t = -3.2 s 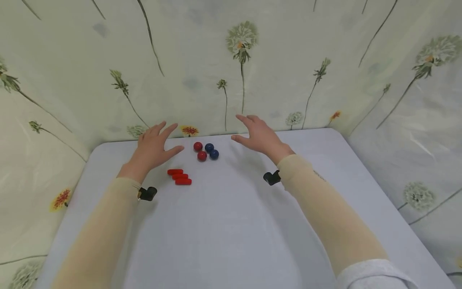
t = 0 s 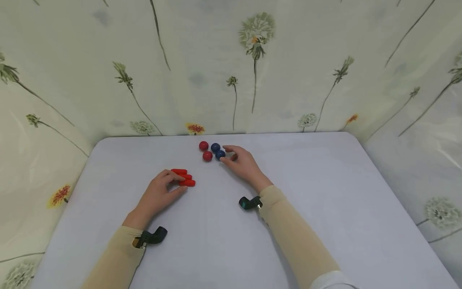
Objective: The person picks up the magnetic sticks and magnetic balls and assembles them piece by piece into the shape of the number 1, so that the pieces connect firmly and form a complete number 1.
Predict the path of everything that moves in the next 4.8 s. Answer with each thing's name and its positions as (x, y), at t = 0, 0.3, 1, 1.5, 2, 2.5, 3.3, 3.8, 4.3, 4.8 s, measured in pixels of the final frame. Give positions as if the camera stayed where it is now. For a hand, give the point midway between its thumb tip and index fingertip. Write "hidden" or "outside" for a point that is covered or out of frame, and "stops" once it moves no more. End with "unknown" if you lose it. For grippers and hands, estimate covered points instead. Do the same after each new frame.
blue magnetic ball: (220, 155) (220, 155) (220, 155) (217, 156) (216, 156) (218, 157) (231, 162) stops
right hand: (232, 153) (230, 153) (230, 155) (230, 155) (227, 156) (227, 157) (238, 161) stops

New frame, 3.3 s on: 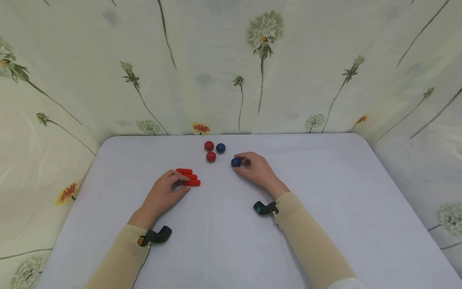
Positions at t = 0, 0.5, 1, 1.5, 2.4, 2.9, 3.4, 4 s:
red magnetic stick: (193, 183) (193, 183) (193, 183) (193, 182) (193, 188) (200, 189) (203, 188) (218, 183)
left hand: (200, 184) (200, 183) (199, 183) (200, 183) (203, 188) (210, 189) (213, 188) (227, 183)

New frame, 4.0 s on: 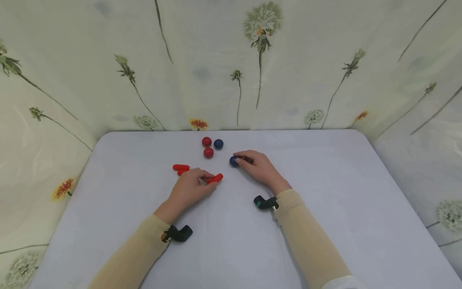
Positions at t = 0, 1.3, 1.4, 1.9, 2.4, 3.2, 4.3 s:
red magnetic stick: (215, 179) (225, 171) (225, 171) (227, 170) stops
left hand: (225, 180) (234, 172) (234, 171) (236, 170) stops

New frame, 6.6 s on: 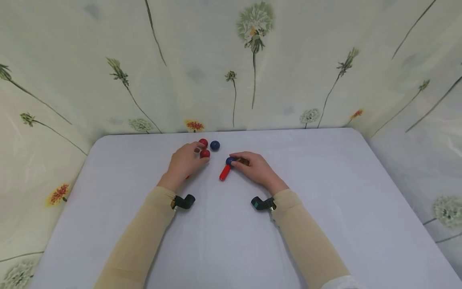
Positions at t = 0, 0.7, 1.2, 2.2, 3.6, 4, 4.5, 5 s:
red magnetic ball: (205, 154) (204, 154) (204, 154) (207, 169) (212, 187) (213, 185) (215, 184) (216, 182)
left hand: (216, 153) (215, 155) (216, 154) (218, 170) (223, 187) (224, 186) stops

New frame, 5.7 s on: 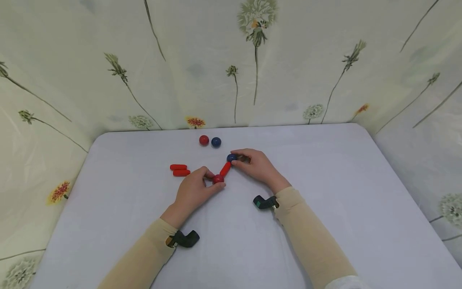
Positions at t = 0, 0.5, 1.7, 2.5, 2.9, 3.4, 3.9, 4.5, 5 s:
left hand: (228, 180) (228, 180) (226, 177) (192, 173) (192, 173) (192, 173) (193, 175) stops

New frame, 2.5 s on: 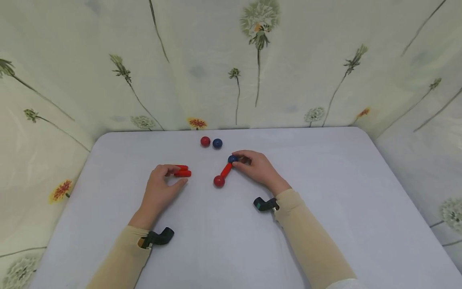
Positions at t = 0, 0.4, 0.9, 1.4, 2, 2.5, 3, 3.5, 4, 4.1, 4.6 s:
red magnetic stick: (183, 173) (183, 173) (183, 173) (185, 175) (186, 175) (187, 177) (187, 178) (186, 179) (200, 187) stops
left hand: (193, 173) (193, 174) (193, 174) (194, 176) (195, 176) (197, 179) (198, 179) (198, 179) (210, 187) (212, 187) (214, 189)

